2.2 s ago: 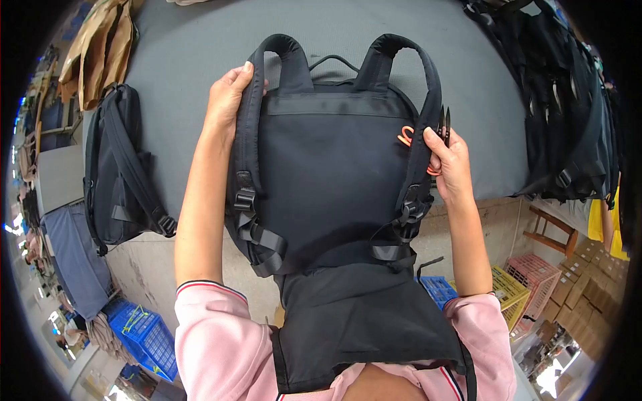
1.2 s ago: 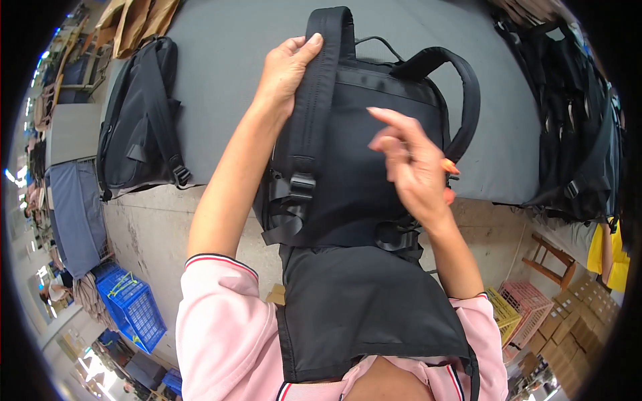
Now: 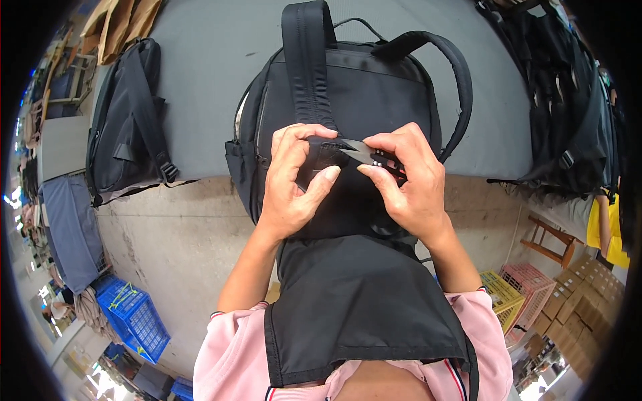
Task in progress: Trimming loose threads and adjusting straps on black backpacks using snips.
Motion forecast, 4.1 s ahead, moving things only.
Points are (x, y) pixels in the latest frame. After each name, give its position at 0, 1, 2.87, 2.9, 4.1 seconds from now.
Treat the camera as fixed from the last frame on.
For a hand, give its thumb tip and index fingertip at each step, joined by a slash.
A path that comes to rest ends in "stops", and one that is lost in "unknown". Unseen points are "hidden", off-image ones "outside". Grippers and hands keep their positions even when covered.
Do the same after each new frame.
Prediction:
thread snips with orange cord: (373, 157) (388, 151) (363, 160) (364, 161) (364, 154)
left hand: (335, 173)/(320, 159) (320, 170)/(309, 152) (299, 173)/(313, 159) (299, 173)/(313, 158) (315, 96)/(311, 94)
right hand: (365, 163)/(374, 145) (374, 155)/(380, 141) (355, 167)/(359, 145) (358, 170)/(361, 148) (337, 154)/(334, 135)

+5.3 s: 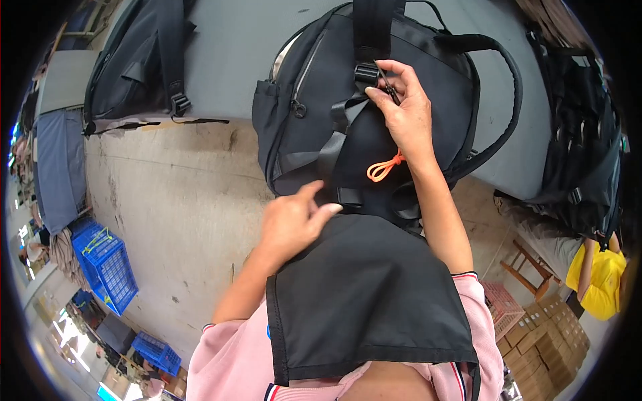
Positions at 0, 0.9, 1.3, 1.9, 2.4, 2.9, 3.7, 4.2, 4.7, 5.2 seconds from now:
thread snips with orange cord: (390, 92) (379, 185) (365, 174) (374, 153) (374, 180) (374, 185) (382, 209) (387, 206) (422, 148) (417, 160)
left hand: (336, 207)/(318, 188) (345, 119)/(349, 148) (338, 131)/(349, 153) (308, 143)/(348, 156) (346, 194)/(341, 178) (349, 201)/(343, 191) (357, 199)/(350, 187) (358, 198)/(357, 164) (375, 175)/(374, 142) (369, 155)/(362, 146)
right hand: (369, 92)/(378, 68) (354, 184)/(360, 173) (342, 185)/(354, 179) (346, 168)/(358, 155) (370, 187)/(375, 167) (370, 190)/(377, 176) (376, 214)/(361, 182) (379, 206)/(358, 178) (405, 139)/(395, 154) (397, 161)/(420, 138)

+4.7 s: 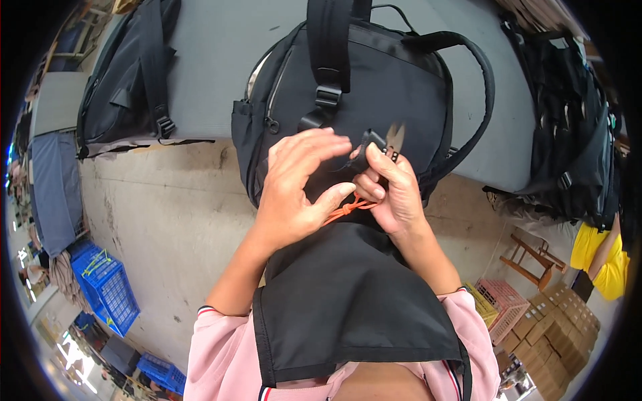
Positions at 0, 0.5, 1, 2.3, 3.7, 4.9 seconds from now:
black backpack: (349, 115) (350, 114) (350, 116) (364, 128) (381, 88) (399, 103)
thread snips with orange cord: (391, 150) (388, 163) (367, 162) (325, 195) (411, 176) (395, 195)
left hand: (346, 182)/(341, 150) (342, 163)/(335, 155) (336, 168)/(331, 160) (282, 159)/(265, 161) (332, 150)/(328, 136) (358, 156)/(355, 143)
right hand: (373, 143)/(365, 160) (368, 166)/(388, 141) (365, 167)/(372, 151) (315, 198)/(299, 169) (377, 167)/(375, 137) (411, 208)/(403, 191)

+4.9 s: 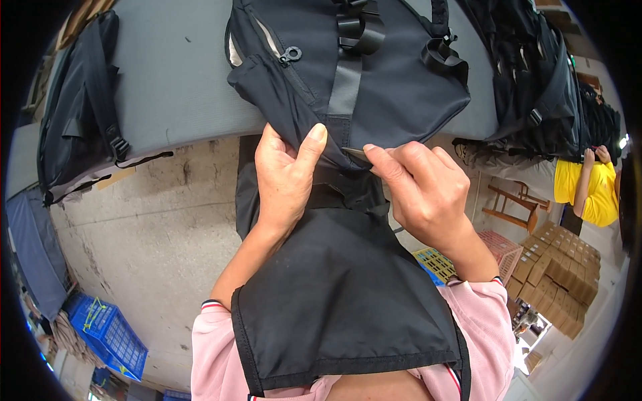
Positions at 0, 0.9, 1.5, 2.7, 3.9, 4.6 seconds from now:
black backpack: (351, 62) (357, 66) (357, 67) (378, 41) (368, 59) (369, 61)
thread snips with orange cord: (367, 156) (367, 160) (385, 168) (411, 139) (406, 146) (420, 146)
left hand: (320, 124)/(314, 113) (324, 126)/(315, 112) (322, 127)/(316, 115) (367, 120)/(370, 105) (363, 147)/(364, 146) (363, 146)/(365, 147)
right hand: (387, 168)/(374, 149) (390, 178)/(376, 155) (368, 176)/(379, 143) (410, 134)/(422, 123) (406, 155)/(414, 141) (417, 152)/(425, 143)

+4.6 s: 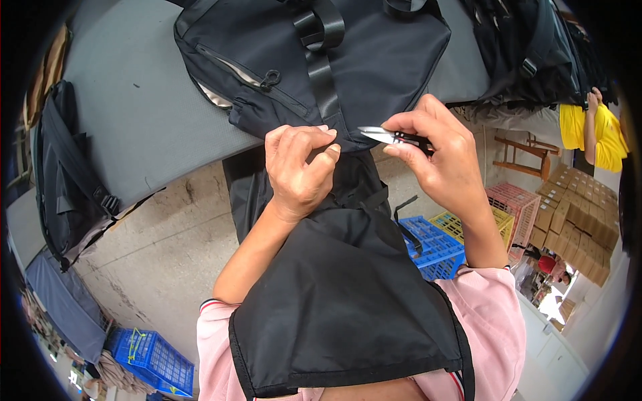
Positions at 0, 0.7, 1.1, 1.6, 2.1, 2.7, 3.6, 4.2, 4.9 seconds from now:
black backpack: (314, 53) (313, 54) (317, 50) (323, 45) (295, 91) (284, 90) (296, 91) stops
thread snips with orange cord: (393, 137) (386, 139) (381, 145) (444, 95) (423, 62) (403, 70) (437, 101) (427, 83) (425, 84)
right hand: (391, 144)/(398, 132) (387, 154)/(391, 137) (380, 157)/(382, 141) (424, 89)/(439, 77) (400, 59)/(409, 53) (378, 70)/(384, 57) (430, 104)/(441, 83) (433, 103)/(436, 75) (433, 102)/(435, 74)

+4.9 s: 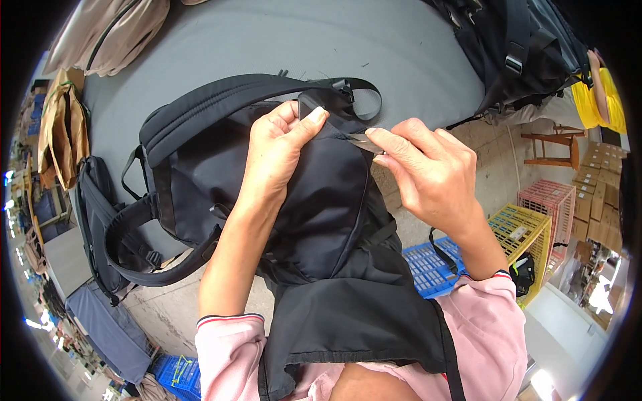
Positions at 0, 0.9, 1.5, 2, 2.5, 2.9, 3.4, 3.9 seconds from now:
thread snips with orange cord: (373, 145) (367, 139) (365, 137) (371, 146) (367, 144) (374, 128) (360, 120) (354, 119)
right hand: (388, 159)/(378, 135) (385, 149)/(373, 128) (378, 152)/(364, 129) (372, 159)/(371, 132) (373, 156)/(368, 133) (384, 132)/(377, 116) (390, 121)/(374, 114) (382, 110)/(370, 110)

